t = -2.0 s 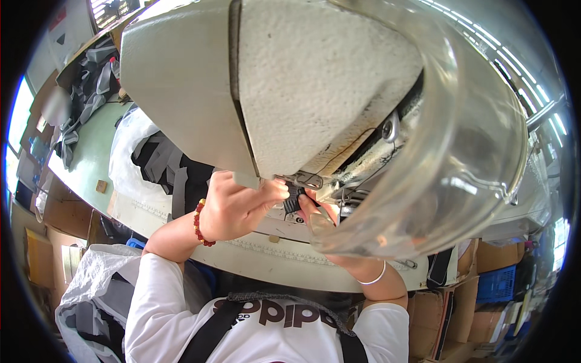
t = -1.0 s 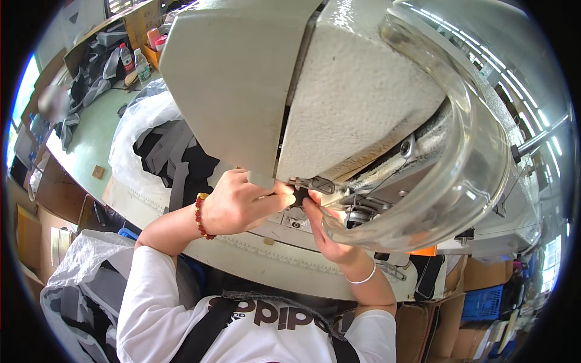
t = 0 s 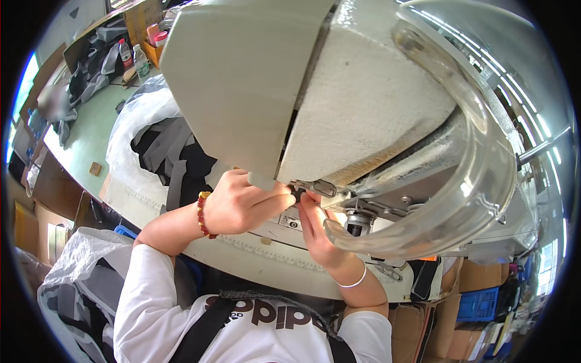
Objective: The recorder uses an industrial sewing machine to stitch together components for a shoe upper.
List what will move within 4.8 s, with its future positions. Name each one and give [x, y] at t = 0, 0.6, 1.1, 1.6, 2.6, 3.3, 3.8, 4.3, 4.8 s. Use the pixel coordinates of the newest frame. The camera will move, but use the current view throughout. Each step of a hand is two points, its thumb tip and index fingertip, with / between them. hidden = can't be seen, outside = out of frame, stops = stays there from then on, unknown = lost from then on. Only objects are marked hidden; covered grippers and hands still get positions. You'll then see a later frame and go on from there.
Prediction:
left hand: [277, 206]/[284, 198] [280, 203]/[285, 194] [277, 194]/[286, 193] [274, 189]/[288, 184] [270, 196]/[286, 191] [271, 201]/[284, 195] [275, 202]/[285, 197] [275, 198]/[277, 192] [279, 193]/[282, 185]
right hand: [305, 208]/[312, 195] [360, 204]/[317, 194] [341, 198]/[322, 199] [324, 202]/[293, 200] [356, 195]/[314, 192] [357, 212]/[318, 201] [320, 221]/[319, 191] [322, 216]/[313, 194] [366, 208]/[336, 203]

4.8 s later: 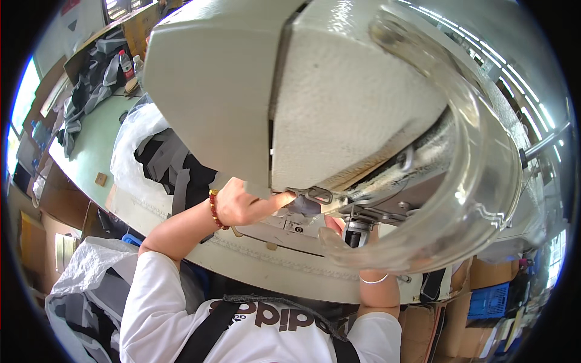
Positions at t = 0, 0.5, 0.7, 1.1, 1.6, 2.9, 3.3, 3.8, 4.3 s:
black and grey shoe upper: [305, 206] [305, 207] [306, 204] [316, 196] [357, 221] [322, 287] [395, 335] [389, 354] hidden
left hand: [283, 199]/[286, 191] [276, 193]/[286, 191] [276, 196]/[287, 194] [281, 195]/[290, 193] [292, 224]/[298, 210] [319, 261]/[319, 252] [351, 316]/[366, 290] [288, 266]/[307, 261] [151, 265]/[152, 243]
right hand: [372, 210]/[342, 206] [354, 221]/[332, 218] [351, 207]/[333, 204] [359, 198]/[353, 191] [358, 238]/[348, 222] [369, 300]/[376, 283] [418, 362]/[430, 353] [414, 359]/[415, 355] [398, 323]/[394, 323]

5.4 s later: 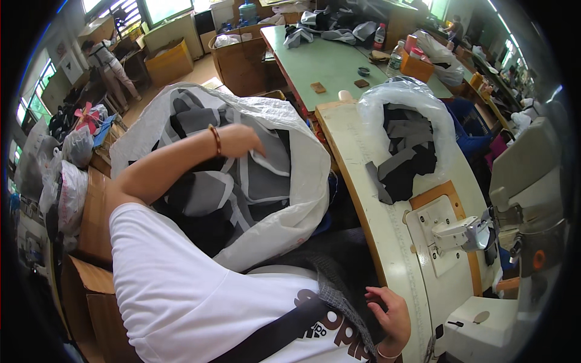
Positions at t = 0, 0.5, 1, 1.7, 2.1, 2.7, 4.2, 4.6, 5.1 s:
black and grey shoe upper: [261, 168] [310, 150] [446, 273] [422, 336] [437, 339] [435, 313] [433, 269] [438, 274] [436, 268]
left hand: [242, 149]/[264, 153] [288, 79]/[318, 73] [461, 237]/[470, 236] [427, 305]/[423, 303] [462, 296]/[463, 293] [472, 291]/[483, 292] [459, 243]/[450, 253] [403, 169]/[407, 164] [385, 162]/[388, 153]
right hand: [367, 305]/[369, 289] [360, 287]/[371, 262] [420, 321]/[441, 312] [437, 355]/[451, 350] outside [386, 308]/[397, 299] [473, 259]/[476, 235] stops

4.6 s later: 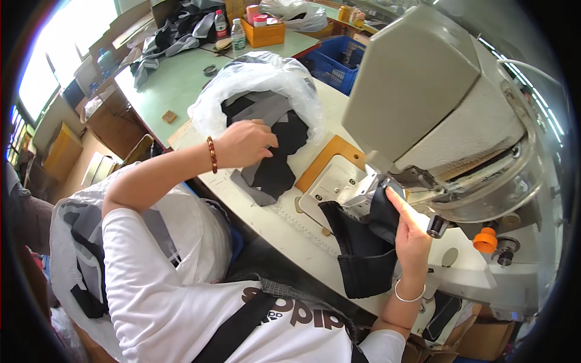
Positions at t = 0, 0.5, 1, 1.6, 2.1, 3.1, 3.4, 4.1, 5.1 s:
black and grey shoe upper: [368, 245] [361, 242] [365, 245] [364, 255] [367, 254] [354, 260] [357, 256] [355, 258] [352, 259]
black fabric strip: hidden hidden [278, 168] [342, 224] [342, 234] [343, 231] [343, 231] [340, 234] [335, 234]
left hand: [269, 160]/[272, 151] [254, 158]/[253, 147] [293, 150]/[296, 150] [349, 206]/[357, 208] [349, 213]/[374, 219] [364, 215]/[365, 212] [365, 210]/[369, 207] [363, 209]/[369, 208] [358, 208]/[365, 207]
right hand: [405, 210]/[393, 191] [401, 213]/[391, 191] [396, 213]/[388, 192] [391, 214]/[387, 202] [393, 215]/[382, 196] [373, 237]/[375, 214] [376, 231]/[380, 211] [373, 236]/[377, 227] [373, 232]/[376, 225]

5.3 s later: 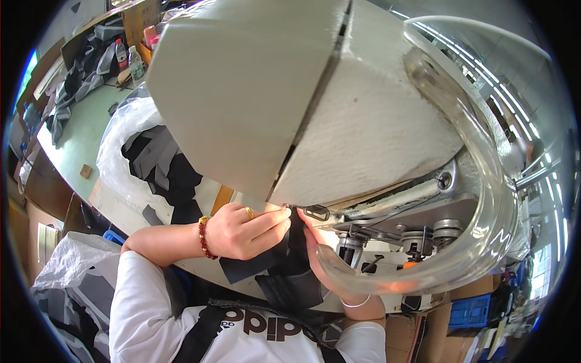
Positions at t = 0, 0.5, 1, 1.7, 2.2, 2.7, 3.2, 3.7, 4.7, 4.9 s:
black and grey shoe upper: [292, 275] [291, 276] [289, 273] [287, 264] [290, 266] [299, 282] [299, 279] [302, 282] [304, 280] [307, 279]
black fabric strip: [259, 260] [254, 257] [251, 257] [254, 241] [245, 253] [255, 251] [213, 262] [257, 287] [261, 279] [262, 278]
left hand: [274, 221]/[278, 219] [275, 221]/[279, 218] [276, 224]/[276, 219] [257, 221]/[276, 212] [272, 242]/[282, 232] [264, 251]/[282, 250] [244, 241]/[256, 225] [257, 263]/[268, 255] [264, 251]/[272, 243] [265, 247]/[274, 238]
right hand: [306, 235]/[309, 222] [309, 230]/[301, 209] [305, 233]/[299, 212] [292, 224]/[306, 213] [296, 237]/[308, 226] [310, 238]/[300, 232] [315, 246]/[306, 234] [311, 249]/[301, 238] [311, 248]/[302, 228] [318, 246]/[311, 228]

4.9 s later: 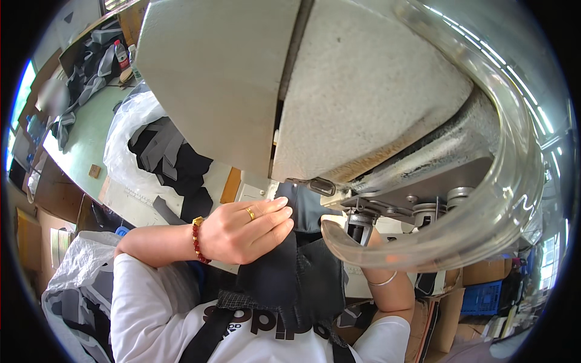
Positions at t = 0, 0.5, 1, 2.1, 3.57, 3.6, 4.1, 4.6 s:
black and grey shoe upper: [319, 263] [315, 257] [318, 262] [316, 261] [313, 260] [313, 260] [307, 252] [302, 249]
black fabric strip: [272, 263] [267, 257] [263, 257] [271, 242] [269, 243] [268, 243] [256, 207] [236, 192]
left hand: [274, 231]/[283, 221] [275, 224]/[288, 211] [269, 230]/[284, 217] [271, 214]/[288, 203] [265, 221]/[289, 207] [265, 221]/[289, 206] [275, 202]/[287, 193] [273, 203]/[278, 194]
right hand: [329, 229]/[322, 211] [363, 209]/[342, 202] [341, 209]/[341, 213] [331, 227]/[331, 210] [333, 221]/[328, 214] [333, 221]/[328, 215] [343, 219]/[337, 214] [343, 221]/[340, 214]

